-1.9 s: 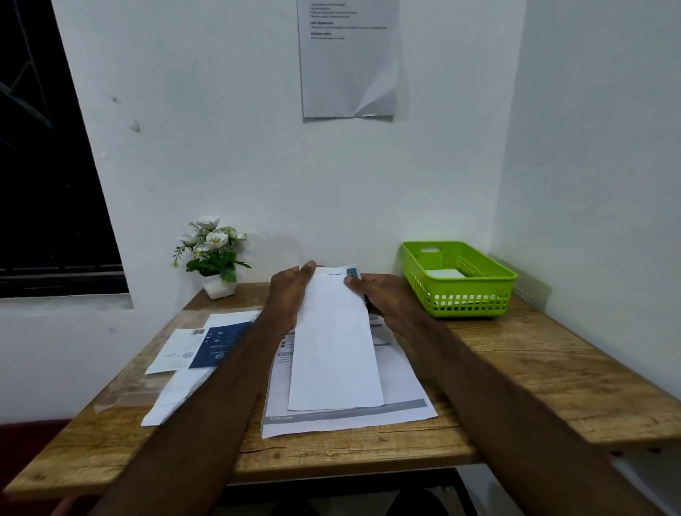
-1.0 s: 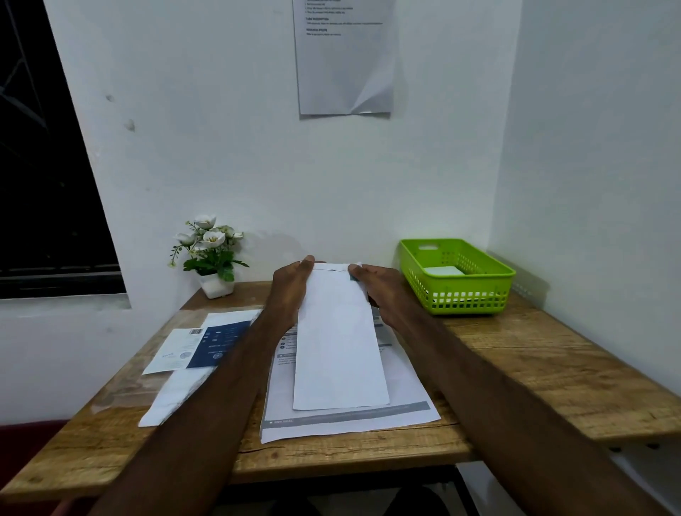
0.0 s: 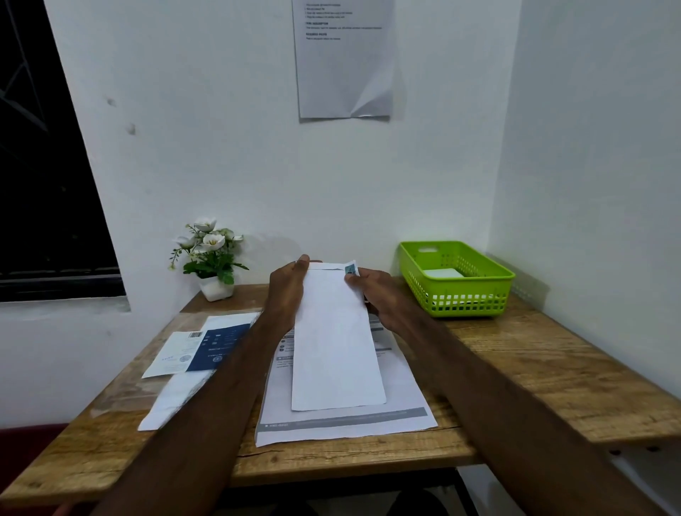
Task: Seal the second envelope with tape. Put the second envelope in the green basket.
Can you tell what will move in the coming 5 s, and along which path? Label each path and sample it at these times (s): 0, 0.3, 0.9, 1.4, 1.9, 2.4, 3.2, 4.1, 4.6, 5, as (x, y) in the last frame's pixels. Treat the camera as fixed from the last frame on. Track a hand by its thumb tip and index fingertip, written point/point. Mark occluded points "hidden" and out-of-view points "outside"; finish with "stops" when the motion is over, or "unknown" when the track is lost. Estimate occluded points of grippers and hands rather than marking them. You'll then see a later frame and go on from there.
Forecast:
white envelope with stamp: (334, 335) (336, 335) (333, 336) (332, 332) (334, 330) (331, 328) (424, 203) (465, 270) (410, 250) (434, 262)
left hand: (305, 255)/(316, 266) (303, 255)/(312, 269) (302, 256)/(314, 269) (297, 255)/(313, 264) (295, 255)/(310, 264) (290, 254)/(306, 266) (293, 252)/(312, 266) (302, 256)/(316, 273) stops
right hand: (347, 279)/(339, 278) (350, 269)/(344, 275) (345, 268)/(346, 275) (343, 273)/(339, 273) (339, 286)/(338, 289) (349, 329)/(341, 323) (444, 201)/(445, 202) (436, 265)/(427, 255) (425, 256)/(429, 245) (462, 252)/(459, 245)

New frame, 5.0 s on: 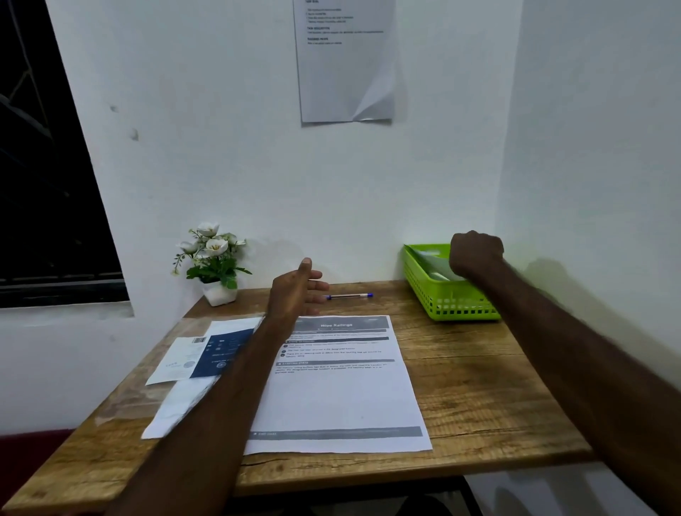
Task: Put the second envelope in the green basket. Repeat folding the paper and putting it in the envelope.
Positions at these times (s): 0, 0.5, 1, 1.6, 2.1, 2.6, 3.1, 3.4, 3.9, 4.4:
white envelope with stamp: (438, 265) (436, 237) (439, 274) (451, 277) stops
printed paper sheet: (336, 373) (336, 373) (336, 373) (336, 373) (344, 370) (337, 360) (340, 337) (338, 329) (335, 319) (332, 312)
left hand: (306, 260)/(320, 277) (305, 260)/(320, 277) (306, 261)/(320, 277) (309, 312)/(310, 305) (323, 329)/(309, 310) (307, 304)/(301, 288) (311, 307)/(311, 303) (299, 302)/(308, 304) (271, 270)/(296, 283) (291, 281)/(296, 272)
right hand: (467, 255)/(464, 248) (455, 233)/(454, 232) (425, 261)/(436, 266) (360, 291)/(361, 282) (351, 333)/(356, 303) (365, 313)/(374, 306) (369, 285)/(367, 279) (375, 277)/(367, 266) (374, 277)/(355, 272) (395, 261)/(390, 244)

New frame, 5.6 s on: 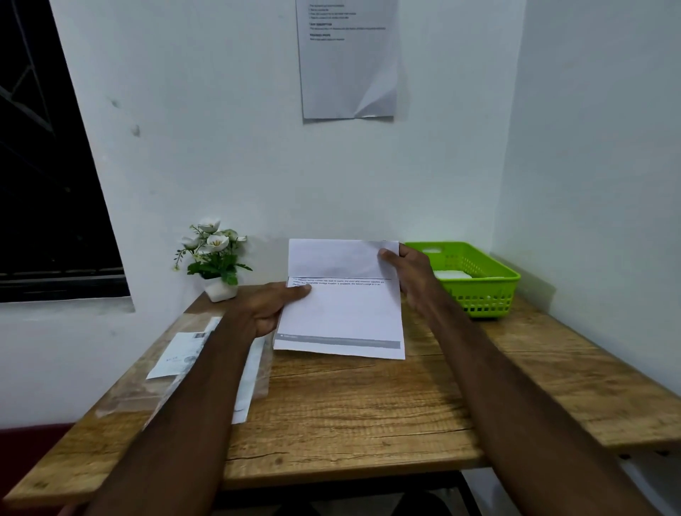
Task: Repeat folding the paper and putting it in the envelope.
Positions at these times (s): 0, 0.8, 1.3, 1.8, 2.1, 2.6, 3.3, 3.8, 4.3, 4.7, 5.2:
printed paper sheet: (342, 297) (327, 292) (329, 293) (338, 301) (331, 297) (326, 295) (334, 270) (321, 276) (320, 278) (320, 288) (322, 286)
left hand: (312, 291)/(317, 290) (289, 273)/(294, 274) (294, 270)/(299, 270) (306, 266)/(313, 267) (297, 261)/(302, 267) (291, 261)/(295, 267) (299, 280)/(303, 280) (274, 262)/(292, 268) (287, 270)/(289, 269) (304, 266)/(309, 266) (285, 263)/(296, 265)
right hand: (379, 255)/(376, 250) (377, 275)/(360, 264) (372, 254)/(365, 247) (318, 257)/(320, 257) (330, 260)/(333, 264) (378, 259)/(376, 263) (374, 254)/(370, 250) (376, 274)/(360, 261) (389, 268)/(362, 254) (310, 257)/(313, 264) (353, 275)/(365, 283)

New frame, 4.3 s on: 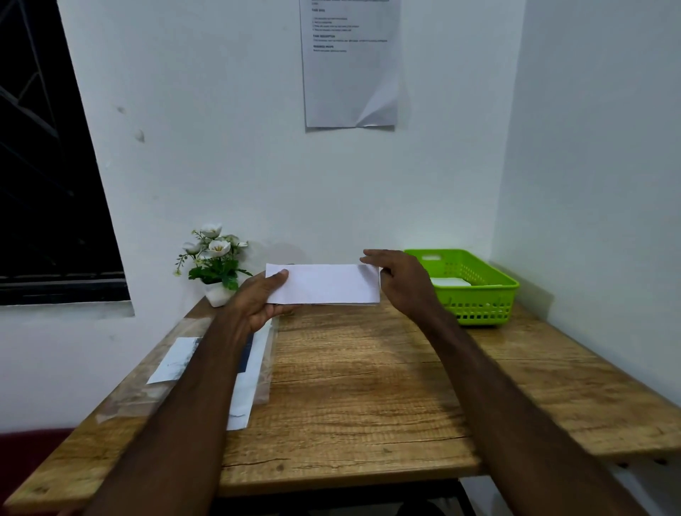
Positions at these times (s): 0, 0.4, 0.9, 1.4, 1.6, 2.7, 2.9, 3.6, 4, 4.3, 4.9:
printed paper sheet: (322, 284) (322, 293) (322, 291) (323, 311) (331, 326) (369, 337) stops
plain white envelope: (246, 378) (246, 378) (246, 378) (246, 378) (246, 378) (246, 378) (246, 378) (196, 391) (171, 396) (168, 342) (280, 208)
left hand: (289, 276)/(290, 274) (306, 271)/(310, 272) (286, 269)/(297, 271) (286, 299)/(283, 299) (292, 310)/(279, 317) (292, 287)/(287, 293) (269, 293)/(267, 297) (217, 304)/(215, 309) (226, 307)/(221, 313) unknown
right hand: (389, 275)/(363, 260) (311, 263)/(314, 270) (354, 281)/(366, 290) (377, 294)/(383, 305) (387, 308)/(388, 317) (340, 311)/(342, 313) (275, 334)/(281, 336) (214, 416)/(222, 405) (214, 378)/(215, 366) (233, 302)/(233, 297) (351, 168)/(349, 175)

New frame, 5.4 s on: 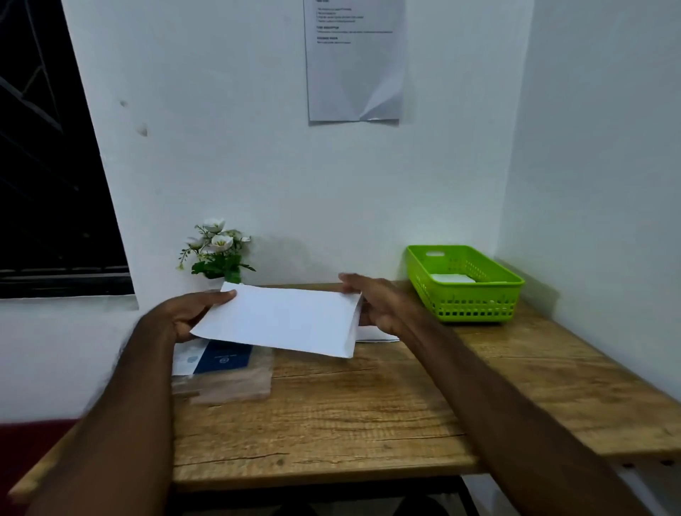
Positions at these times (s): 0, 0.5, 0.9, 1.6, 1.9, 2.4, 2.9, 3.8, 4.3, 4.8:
printed paper sheet: (370, 334) (370, 334) (370, 334) (370, 334) (370, 334) (361, 329) (354, 318) (353, 305) (370, 256) (374, 278)
plain white envelope: (282, 319) (278, 326) (272, 334) (235, 329) (234, 330) (233, 330) (233, 332) (242, 333) (241, 330) (247, 328)
left hand: (236, 295)/(237, 303) (233, 288)/(231, 278) (255, 299)/(254, 282) (341, 345)/(316, 332) (339, 342)/(319, 325) (336, 338)/(317, 324) (335, 337)/(310, 335) (327, 330)/(318, 326) (317, 330)/(308, 322) (337, 328)/(315, 322)
right hand: (339, 282)/(337, 293) (343, 334)/(341, 330) (340, 333)/(343, 327) (367, 300)/(370, 307) (411, 313)/(408, 324) (392, 305)/(400, 318) (372, 304)/(381, 304) (376, 294)/(368, 298) (414, 249)/(412, 260) (403, 257)/(413, 270)

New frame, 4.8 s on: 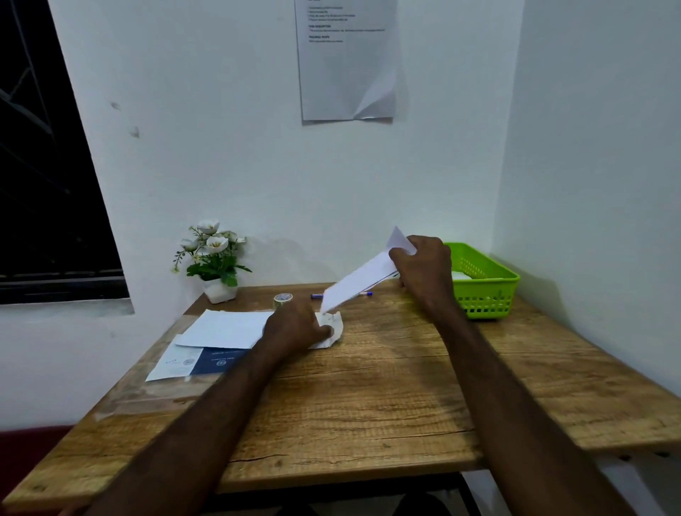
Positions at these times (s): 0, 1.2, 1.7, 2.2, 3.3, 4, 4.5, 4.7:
printed paper sheet: (365, 277) (376, 297) (371, 295) (350, 304) (342, 313) hidden hidden hidden
plain white envelope: (243, 330) (242, 330) (239, 331) (241, 328) (256, 322) (265, 318) (263, 328) (263, 328)
left hand: (334, 327)/(312, 322) (320, 325)/(308, 326) (312, 322)/(307, 329) (316, 313)/(309, 324) (331, 309)/(326, 315) (338, 309)/(332, 316) (340, 322)/(334, 332) (343, 331)/(341, 330)
right hand: (399, 256)/(409, 268) (406, 267)/(407, 272) (405, 270)/(401, 274) (373, 292)/(370, 295) (348, 313)/(353, 321) (350, 313)/(353, 315) (381, 324)/(385, 326) (372, 332)/(380, 330)

